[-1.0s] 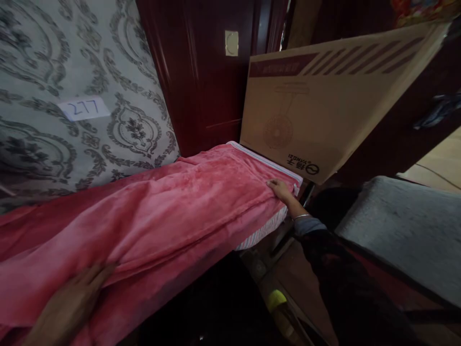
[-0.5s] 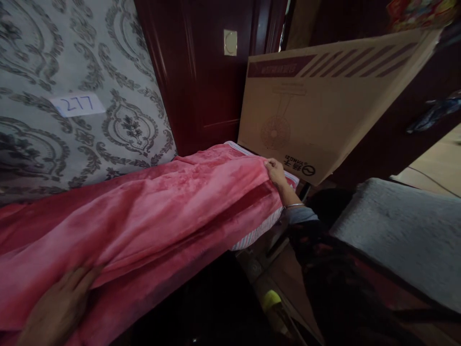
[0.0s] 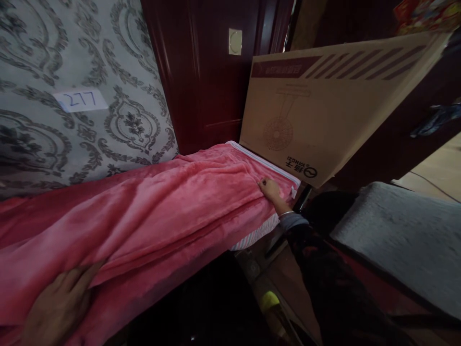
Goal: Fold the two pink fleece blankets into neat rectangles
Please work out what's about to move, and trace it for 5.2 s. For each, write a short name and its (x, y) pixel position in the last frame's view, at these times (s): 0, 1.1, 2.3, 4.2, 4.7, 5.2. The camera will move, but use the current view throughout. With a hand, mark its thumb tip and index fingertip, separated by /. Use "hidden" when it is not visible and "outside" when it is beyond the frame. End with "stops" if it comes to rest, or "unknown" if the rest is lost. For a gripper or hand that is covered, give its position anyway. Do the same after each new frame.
pink fleece blanket: (140, 216) (119, 240) (117, 240) (160, 221) (164, 220) (169, 210)
right hand: (259, 183)/(260, 185) (262, 187)/(264, 185) (239, 215)/(232, 208) (227, 157)/(225, 155) unknown

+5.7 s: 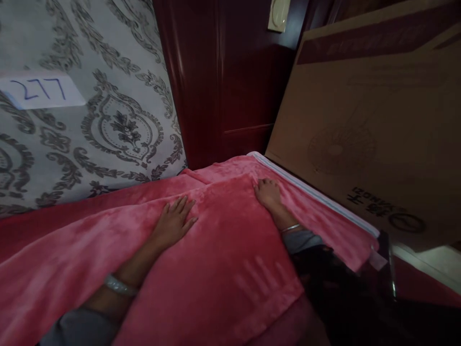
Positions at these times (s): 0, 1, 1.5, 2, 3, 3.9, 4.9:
pink fleece blanket: (176, 255) (175, 253) (198, 230) (197, 232) (201, 229) (199, 223) (193, 239)
left hand: (195, 218)/(194, 202) (157, 203)/(155, 205) (190, 178)/(187, 178) (192, 185)/(189, 187) (193, 184)/(188, 187) (203, 176)/(204, 177) (246, 193)/(243, 183)
right hand: (257, 182)/(259, 178) (262, 185)/(263, 182) (287, 162)/(291, 159) unknown

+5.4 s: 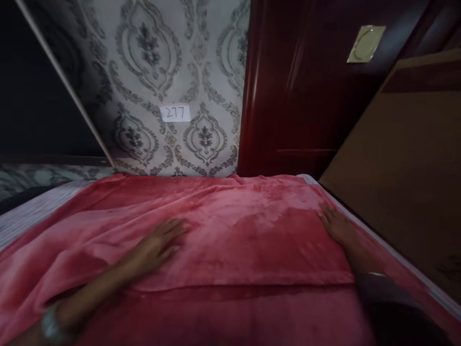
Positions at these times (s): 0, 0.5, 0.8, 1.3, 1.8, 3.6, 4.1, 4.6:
pink fleece blanket: (191, 235) (166, 238) (160, 245) (158, 242) (159, 243) (193, 249) (197, 249) (194, 256)
left hand: (174, 246)/(184, 230) (137, 301)/(156, 281) (172, 273)/(183, 260) (159, 282)/(174, 275) (202, 278)/(218, 269) (176, 294)/(187, 277) (186, 294)/(192, 284) (186, 322)/(191, 299)
right hand: (318, 212)/(316, 204) (332, 241)/(329, 231) (315, 264)/(312, 250) stops

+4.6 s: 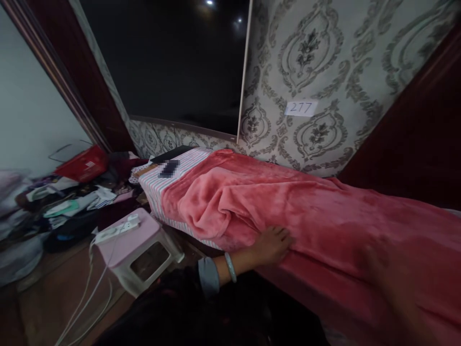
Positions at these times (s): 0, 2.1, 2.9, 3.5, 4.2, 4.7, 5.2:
pink fleece blanket: (303, 216) (279, 210) (283, 219) (290, 217) (296, 222) (316, 223) (312, 224)
left hand: (290, 252)/(294, 242) (189, 177)/(194, 177) (212, 199)/(214, 199) (259, 232)/(259, 237) (232, 197)/(233, 200) (230, 228)/(231, 219) (221, 241)/(228, 235)
right hand: (366, 243)/(364, 235) (299, 219)/(292, 210) (298, 233)/(292, 223) (255, 226)/(260, 211) (274, 203)/(275, 207) (327, 242)/(331, 241) (263, 274)/(260, 266)

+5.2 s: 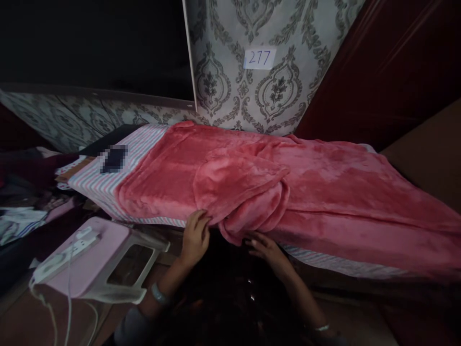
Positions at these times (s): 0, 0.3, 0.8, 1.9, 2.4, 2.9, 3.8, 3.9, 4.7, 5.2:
pink fleece blanket: (285, 183) (286, 183) (289, 189) (293, 180) (294, 180) (283, 178) (293, 177) (286, 180) (234, 170) (235, 154)
left hand: (205, 226)/(210, 217) (193, 214)/(197, 211) (223, 205)/(223, 200) (239, 225)/(241, 199) (213, 227)/(227, 226) (161, 215)/(174, 213) (185, 207)/(173, 175) (210, 194)/(205, 166) (66, 64)/(65, 67) outside
right hand: (252, 240)/(246, 233) (243, 242)/(242, 235) (248, 248)/(244, 246) (248, 206)/(234, 223) (285, 178)/(287, 167) unknown

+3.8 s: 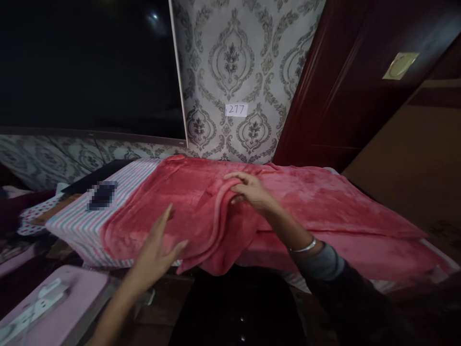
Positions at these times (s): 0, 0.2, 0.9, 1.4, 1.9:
pink fleece blanket: (274, 202) (269, 205) (226, 199) (225, 184) (218, 190)
left hand: (182, 239)/(171, 207) (206, 223)/(201, 197) (94, 127)/(93, 128) (89, 59)/(85, 56) unknown
right hand: (230, 189)/(225, 180) (203, 204)/(198, 193) (272, 205)/(268, 200) (269, 183)/(272, 169) (273, 172)/(268, 164)

